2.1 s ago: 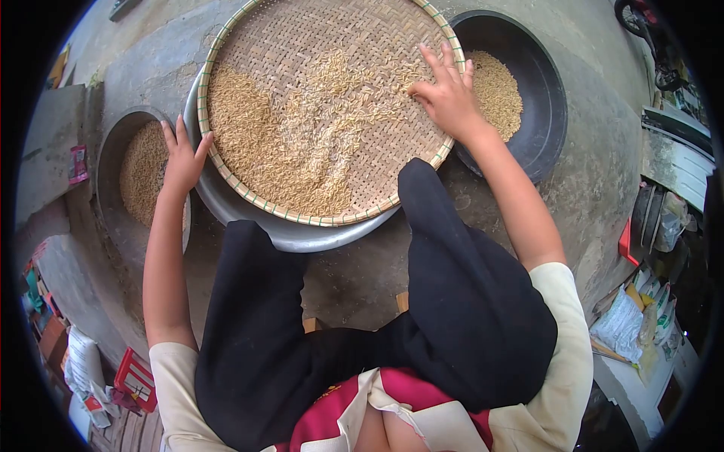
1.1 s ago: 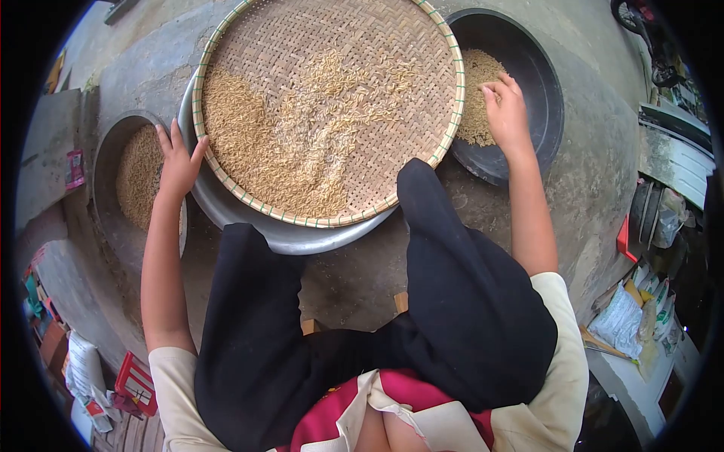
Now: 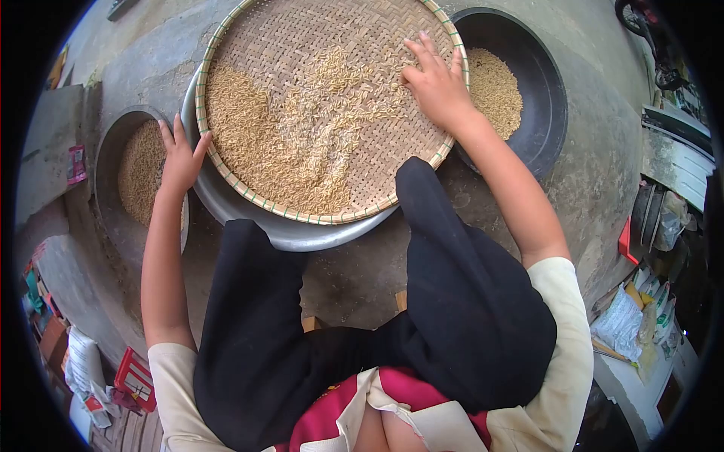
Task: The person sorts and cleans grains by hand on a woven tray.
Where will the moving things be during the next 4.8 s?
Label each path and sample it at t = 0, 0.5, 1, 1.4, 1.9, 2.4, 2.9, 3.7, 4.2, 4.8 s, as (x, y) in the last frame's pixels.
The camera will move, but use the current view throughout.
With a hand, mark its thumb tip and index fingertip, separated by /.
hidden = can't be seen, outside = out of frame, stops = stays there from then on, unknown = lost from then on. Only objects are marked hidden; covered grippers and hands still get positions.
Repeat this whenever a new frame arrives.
right hand: (419, 79)/(411, 77) (501, 94)/(502, 90) (421, 88)/(419, 77) (409, 84)/(408, 80) (412, 82)/(410, 80) (418, 83)/(421, 78) (401, 87)/(402, 82) (506, 88)/(507, 78) (393, 95)/(398, 84) (392, 95)/(396, 91)

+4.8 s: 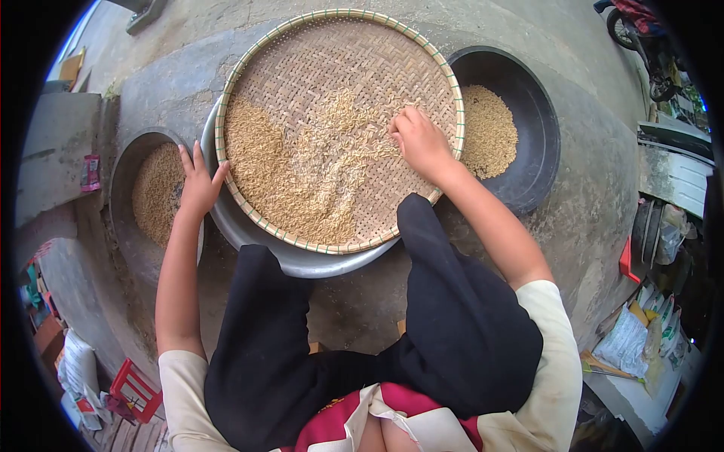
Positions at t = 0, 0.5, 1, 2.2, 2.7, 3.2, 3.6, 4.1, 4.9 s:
right hand: (395, 136)/(398, 132) (463, 121)/(470, 115) (403, 132)/(400, 128) (407, 127)/(406, 122) (403, 127)/(400, 123) (421, 118)/(419, 114) (498, 124)/(495, 122) (409, 134)/(413, 129) (406, 128)/(409, 126)

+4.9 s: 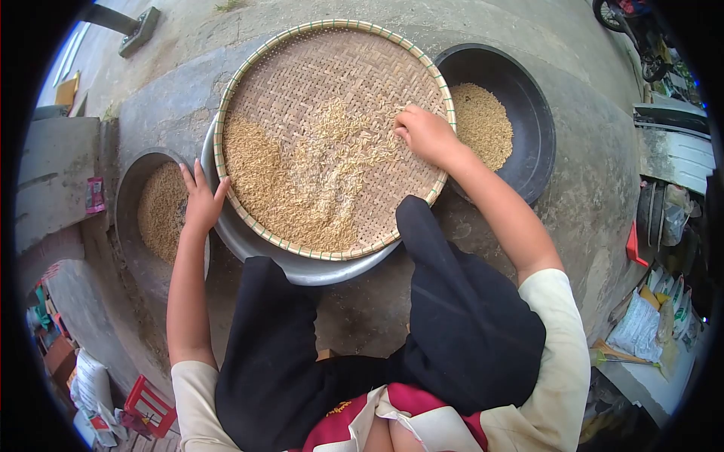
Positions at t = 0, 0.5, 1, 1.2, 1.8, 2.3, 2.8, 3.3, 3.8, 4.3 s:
right hand: (398, 132)/(402, 129) (396, 133)/(401, 130) (411, 119)/(416, 116) (472, 111)/(478, 107) (392, 135)/(401, 132) (413, 121)/(419, 122) (426, 132)/(426, 125) (396, 135)/(400, 132) (473, 115)/(474, 113) (401, 142)/(394, 137)

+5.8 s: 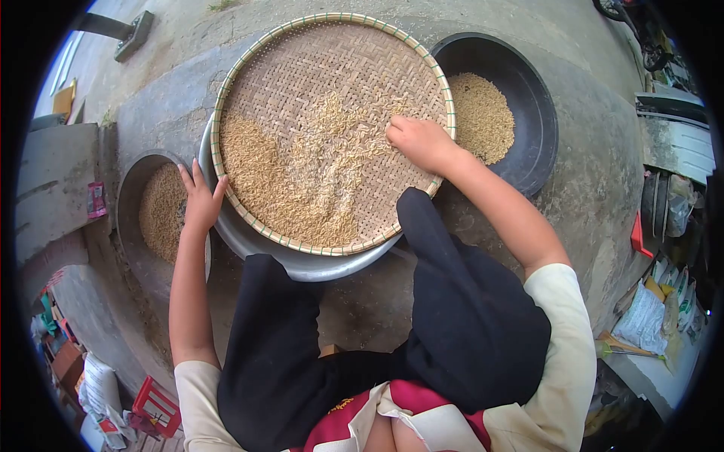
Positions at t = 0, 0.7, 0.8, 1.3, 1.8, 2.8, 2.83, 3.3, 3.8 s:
right hand: (399, 142)/(399, 138) (440, 134)/(438, 124) (417, 151)/(416, 139) (396, 156)/(401, 149) (485, 122)/(487, 118) (518, 194)/(531, 171) (518, 194)/(531, 171) unknown

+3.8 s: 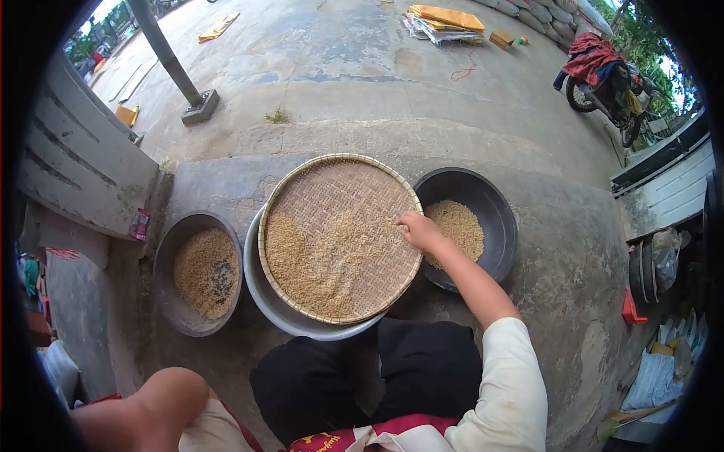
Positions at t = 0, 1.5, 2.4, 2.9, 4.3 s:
right hand: (401, 231)/(399, 225) (461, 212)/(462, 208) (388, 227)/(391, 224) (390, 226)/(391, 222) (398, 223)/(401, 217)

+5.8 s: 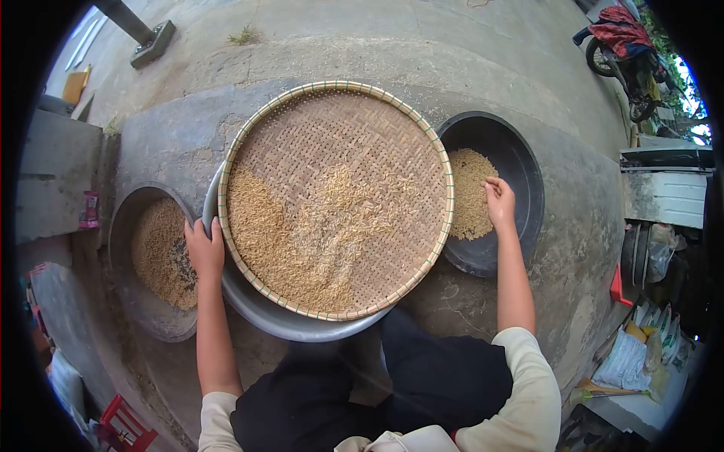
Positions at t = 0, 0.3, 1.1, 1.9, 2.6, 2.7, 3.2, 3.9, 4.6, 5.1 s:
right hand: (485, 183)/(484, 179) (447, 188)/(448, 177) (420, 189)/(424, 188) (434, 179)/(438, 174) (415, 218)/(419, 199) (416, 235)/(420, 213) (451, 294)/(449, 266) (446, 193)/(459, 154) (437, 168)/(442, 163) (439, 161)/(445, 139)

